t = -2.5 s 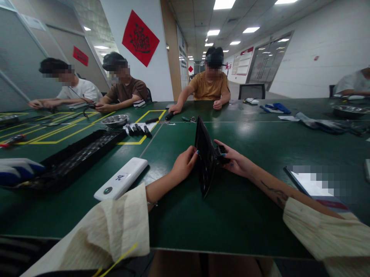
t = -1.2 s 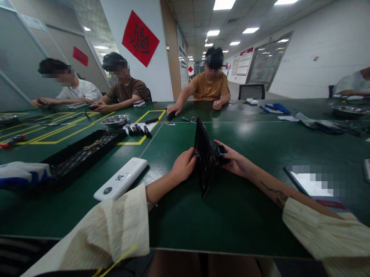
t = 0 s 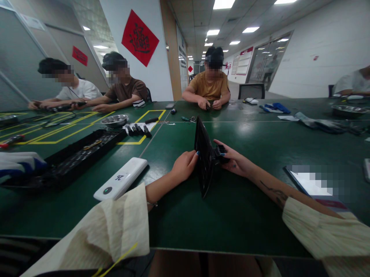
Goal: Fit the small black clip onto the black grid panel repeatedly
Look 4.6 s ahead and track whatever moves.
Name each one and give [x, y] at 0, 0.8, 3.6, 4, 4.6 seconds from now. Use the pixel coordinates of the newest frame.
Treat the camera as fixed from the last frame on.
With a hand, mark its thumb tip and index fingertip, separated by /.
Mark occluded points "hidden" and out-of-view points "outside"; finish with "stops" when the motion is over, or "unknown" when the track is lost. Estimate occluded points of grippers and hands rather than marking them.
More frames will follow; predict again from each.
black grid panel: [205, 157] [205, 157] [197, 156] [193, 163] [200, 179]
small black clip: [221, 154] [221, 154] [217, 152] [209, 151] [207, 152]
right hand: [223, 156]/[215, 141] [222, 156]/[215, 142] [219, 154]/[222, 136] [212, 153]/[212, 136] [202, 160]/[204, 145]

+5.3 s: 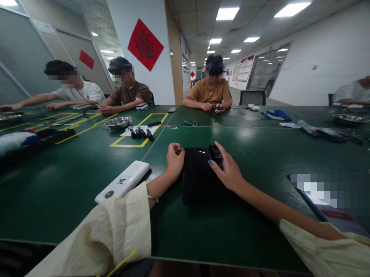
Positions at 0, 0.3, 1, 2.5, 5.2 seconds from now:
black grid panel: [205, 177] [206, 177] [207, 173] [227, 155] hidden
small black clip: [214, 155] [215, 155] [213, 156] [228, 143] hidden
left hand: [183, 152]/[180, 147] [187, 149]/[183, 147] [182, 148]/[180, 148] [187, 151]/[185, 153] [189, 154]/[186, 155]
right hand: [210, 162]/[215, 142] [208, 161]/[207, 156] [210, 168]/[211, 150] [205, 170]/[200, 165] unknown

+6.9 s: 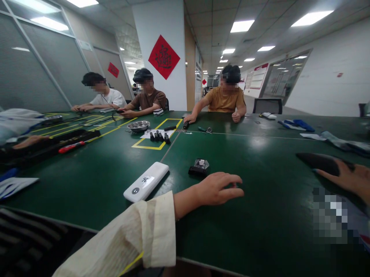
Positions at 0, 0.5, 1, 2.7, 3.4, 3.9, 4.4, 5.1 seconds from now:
black grid panel: [329, 165] [324, 163] [266, 159] [238, 181] [237, 181] [239, 176] [239, 176] [244, 178]
small black clip: [199, 168] [199, 168] [199, 168] [199, 168] [199, 168] [199, 168] [199, 165] [245, 159]
left hand: [233, 194]/[239, 192] [230, 189]/[238, 190] [232, 191]/[238, 192] [233, 192]/[237, 191] [235, 190]/[237, 190] [237, 199]/[248, 207] [232, 186]/[240, 185] [235, 188]/[242, 188]

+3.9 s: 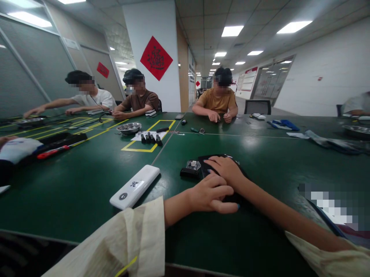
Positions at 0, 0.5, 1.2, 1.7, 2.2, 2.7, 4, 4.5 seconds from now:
black grid panel: [227, 177] [227, 177] [232, 179] [233, 180] [231, 179] [233, 181] [233, 184] [232, 184]
small black clip: [191, 169] [190, 167] [234, 160] [234, 163] [231, 161] [229, 160] hidden hidden
left hand: [226, 200]/[236, 208] [221, 187]/[229, 186] [224, 190]/[231, 189] [222, 186]/[229, 186] [215, 178]/[224, 179] [213, 181]/[223, 182] [203, 160]/[210, 170] [204, 160]/[208, 169]
right hand: [210, 169]/[204, 162] [188, 171]/[186, 170] [226, 152]/[232, 160] [226, 161]/[232, 166] [222, 154]/[226, 162] [235, 159]/[235, 159] [211, 161]/[199, 155] [210, 163]/[196, 159]

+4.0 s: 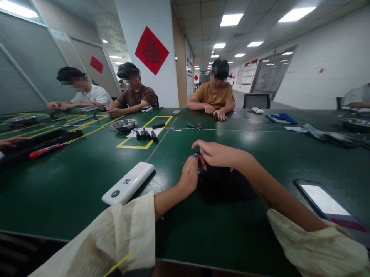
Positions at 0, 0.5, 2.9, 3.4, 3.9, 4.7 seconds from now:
black grid panel: [225, 180] [224, 180] [224, 165] [221, 165] [221, 165] [216, 168]
left hand: [195, 155]/[203, 166] [197, 156]/[202, 165] [206, 164]/[207, 162] [207, 163]/[206, 167] [208, 164]/[206, 165] [205, 162]/[202, 166]

